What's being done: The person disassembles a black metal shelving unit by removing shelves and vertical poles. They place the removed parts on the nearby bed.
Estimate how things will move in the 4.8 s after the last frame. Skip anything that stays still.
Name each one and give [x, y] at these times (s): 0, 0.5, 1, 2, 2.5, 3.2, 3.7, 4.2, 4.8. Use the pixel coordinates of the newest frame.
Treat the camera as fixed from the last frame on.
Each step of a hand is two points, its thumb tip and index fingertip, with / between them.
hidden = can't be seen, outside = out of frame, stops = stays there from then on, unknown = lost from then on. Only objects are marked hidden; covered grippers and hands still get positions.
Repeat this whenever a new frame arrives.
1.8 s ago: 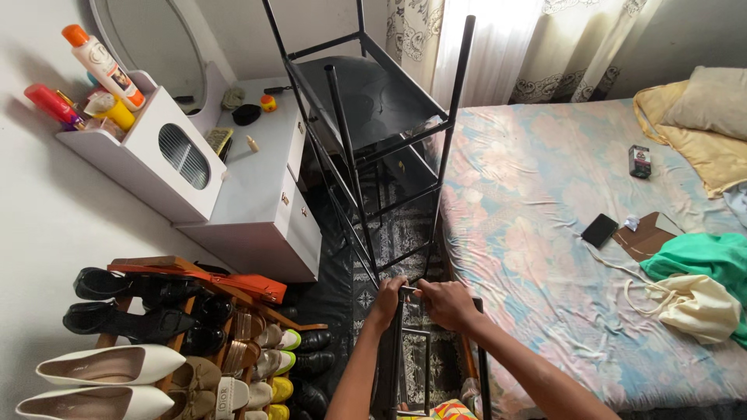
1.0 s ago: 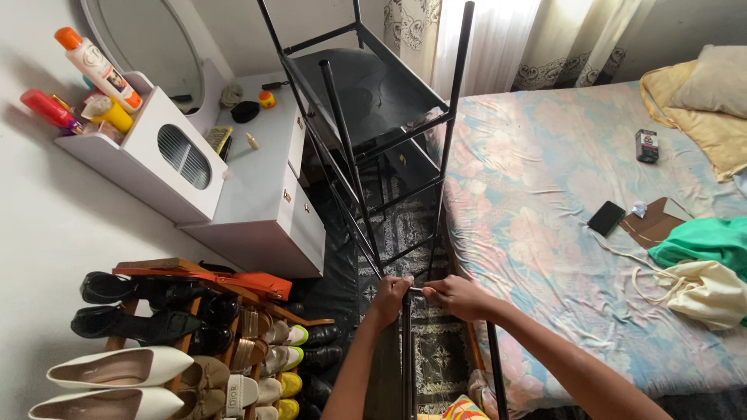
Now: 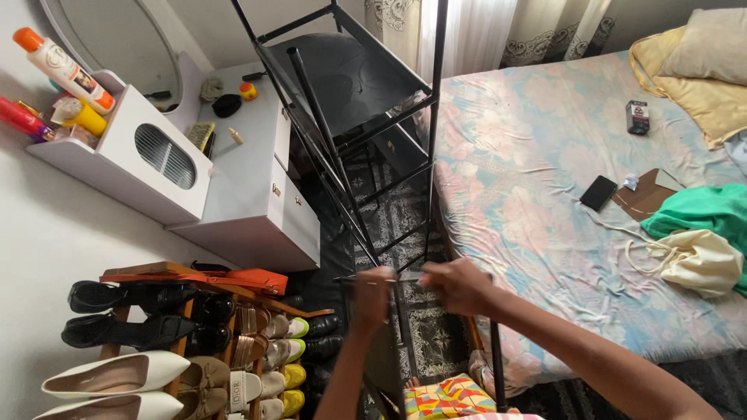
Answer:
black fabric shelf panel: [383, 350] [373, 324] [386, 312] [362, 266] [352, 277] [323, 340] [342, 342] [350, 328] [339, 305]
black U-shaped tube frame: [444, 278] [407, 222] [433, 226] [421, 196] [420, 223] [390, 239] [405, 231] [411, 222] [519, 272]
left hand: [381, 279]/[381, 279] [343, 239]/[348, 245] [322, 238]/[338, 254] [459, 293]/[451, 286] [447, 295]/[440, 287] [435, 303]/[427, 300] [437, 303]/[431, 298] [421, 294]/[416, 290] [383, 322]/[381, 325]
right hand: [438, 278]/[435, 276] [445, 217]/[458, 189] [492, 254]/[478, 271] [474, 228]/[476, 247] [463, 232]/[464, 252] [446, 234]/[448, 253] [459, 235]/[459, 255] [470, 227]/[460, 241] [547, 252]/[527, 257]

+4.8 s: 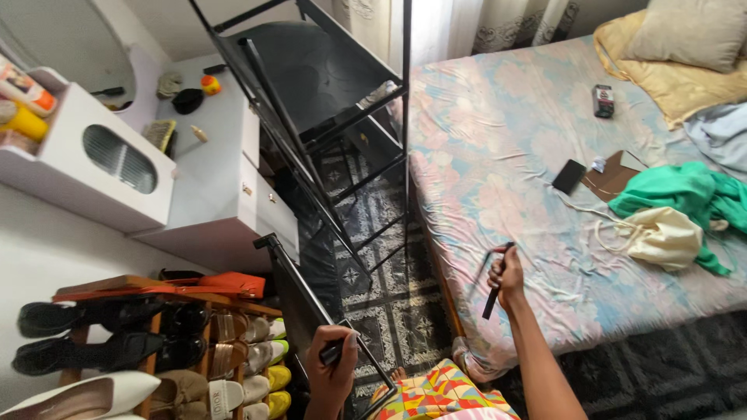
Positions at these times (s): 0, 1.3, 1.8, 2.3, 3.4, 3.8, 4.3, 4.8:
black fabric shelf panel: [306, 321] [418, 266] [389, 272] [378, 306] [363, 344] [363, 335] [357, 301] [358, 283]
black U-shaped tube frame: [488, 268] [549, 267] [528, 261] stops
black L-shaped tube frame: hidden [516, 282] [507, 295] [497, 252] [466, 306] [458, 313] [460, 272] [453, 278]
left hand: [352, 335]/[351, 337] [358, 289]/[364, 275] [297, 318]/[317, 315] [294, 349]/[271, 355] [373, 246]/[372, 258] [326, 257]/[329, 269] [292, 283]/[306, 287] [311, 296]/[320, 299]
right hand: [514, 247]/[495, 253] [514, 286]/[523, 282] [505, 265]/[500, 282] [495, 260]/[495, 275] [406, 327]/[432, 327] [415, 341]/[442, 343] [450, 267]/[452, 256] [432, 245]/[428, 245]

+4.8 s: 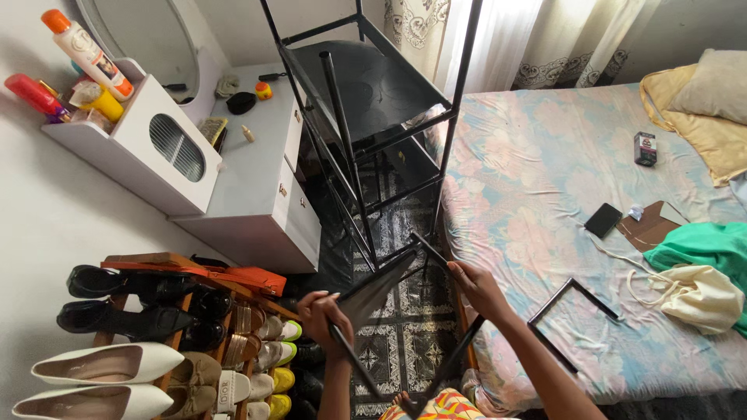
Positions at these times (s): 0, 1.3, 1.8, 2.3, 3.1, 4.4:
black fabric shelf panel: [373, 292] [392, 332] [393, 339] [349, 336] [418, 296] [437, 361]
black L-shaped tube frame: [469, 301] [429, 338] [427, 337] [466, 309] [520, 310] [529, 342]
left hand: [327, 297]/[335, 301] [382, 283]/[373, 286] [384, 290]/[373, 289] [343, 293]/[333, 299] [400, 301]/[390, 307] [444, 321]/[428, 343]
right hand: [452, 265]/[448, 264] [405, 301]/[410, 295] [403, 306]/[409, 304] [461, 297]/[461, 294] [555, 329]/[551, 333] [452, 288]/[457, 304]

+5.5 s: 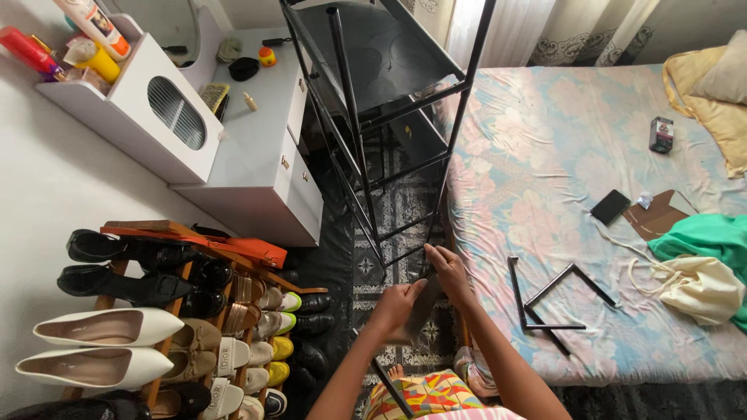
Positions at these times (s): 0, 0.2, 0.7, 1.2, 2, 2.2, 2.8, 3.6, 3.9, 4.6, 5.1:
black fabric shelf panel: [420, 309] [424, 321] [409, 309] [413, 284] [427, 281] [433, 288] [431, 290] [409, 255] [398, 263] [362, 310] [370, 314]
short black metal pole: hidden hidden hidden hidden hidden hidden hidden [463, 254] [452, 247] [428, 285] [435, 298]
black pole with end connector: hidden hidden hidden hidden hidden hidden hidden [461, 220] [453, 230] [441, 274] [453, 288]
left hand: [421, 282]/[409, 301] [419, 278]/[403, 287] [404, 273]/[396, 291] [369, 291]/[373, 277] [407, 285]/[392, 295] [428, 294]/[405, 302] [403, 267]/[399, 278] [380, 283]/[376, 277] [391, 277]/[382, 274] [410, 260]/[409, 277] [412, 260]/[411, 278]
right hand: [429, 248]/[432, 262] [427, 241]/[426, 253] [433, 238]/[427, 243] [471, 231]/[469, 246] [453, 236]/[457, 243] [453, 232]/[460, 241] [464, 224]/[466, 229] [499, 219]/[497, 223] [454, 272]/[451, 273] [434, 297]/[434, 310] [439, 298]/[438, 316]

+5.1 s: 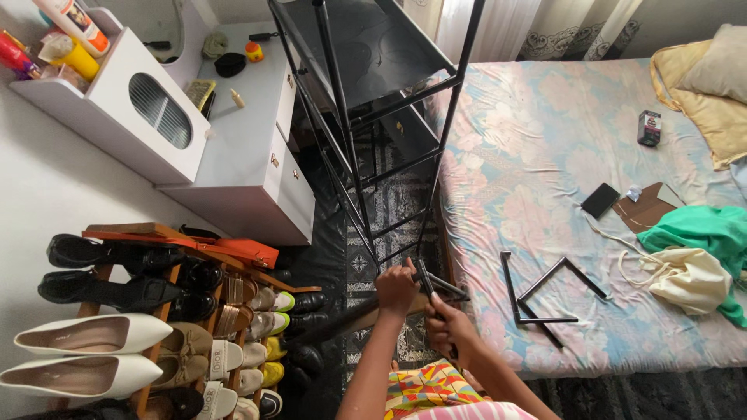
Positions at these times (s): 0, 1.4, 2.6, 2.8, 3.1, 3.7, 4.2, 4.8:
black fabric shelf panel: [368, 315] [427, 297] [434, 318] [435, 328] [419, 344] [387, 346] [383, 319] [389, 311]
short black metal pole: [432, 297] [525, 290] [517, 290] stops
black pole with end connector: [449, 287] [439, 280] [461, 309] [449, 323] [437, 338] [451, 348] [471, 280] [500, 313]
left hand: [409, 259]/[408, 277] [406, 297]/[399, 297] [430, 300]/[425, 298] [421, 306]/[409, 303] [385, 301]/[393, 307] [357, 291]/[362, 305] [325, 287]/[341, 301] [329, 285]/[348, 301]
right hand: [437, 298]/[435, 315] [511, 285]/[512, 282] [434, 283]/[428, 295] [429, 285]/[424, 297] [421, 285]/[412, 300] [460, 307]/[461, 311] [509, 247]/[506, 231] [520, 274]/[511, 269]

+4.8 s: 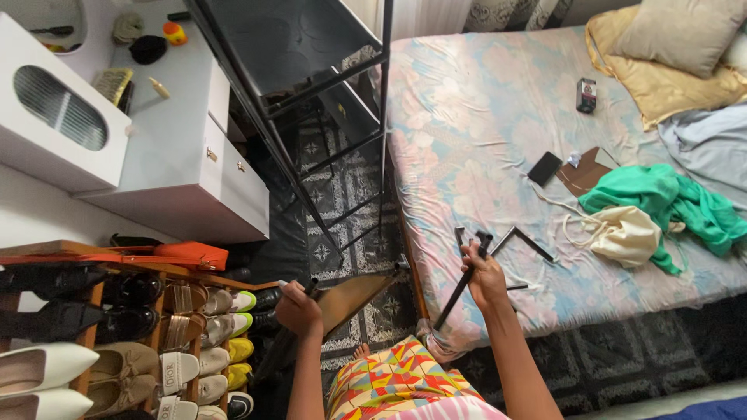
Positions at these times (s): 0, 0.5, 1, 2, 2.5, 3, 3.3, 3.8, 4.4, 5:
black fabric shelf panel: [348, 301] [354, 293] [355, 290] [368, 278] [367, 278] [373, 275] [375, 278] [375, 269] [378, 289] [401, 314]
black pole with end connector: [459, 289] [482, 298] [472, 232] stops
left hand: [282, 283]/[305, 296] [280, 282]/[307, 299] [273, 284]/[291, 285] [309, 258]/[291, 250] [364, 231]/[359, 228] [345, 225]/[342, 222] [331, 223]/[330, 222] [372, 238]/[369, 232] [369, 232]/[363, 219] [343, 234]/[347, 249]
right hand: [475, 249]/[467, 245] [477, 274]/[479, 271] [457, 265]/[460, 256] [408, 276]/[404, 268] [404, 291]/[401, 284] [411, 289]/[409, 279] [416, 284]/[414, 274] [400, 260]/[394, 243] [382, 259]/[380, 245] [386, 279]/[379, 265]

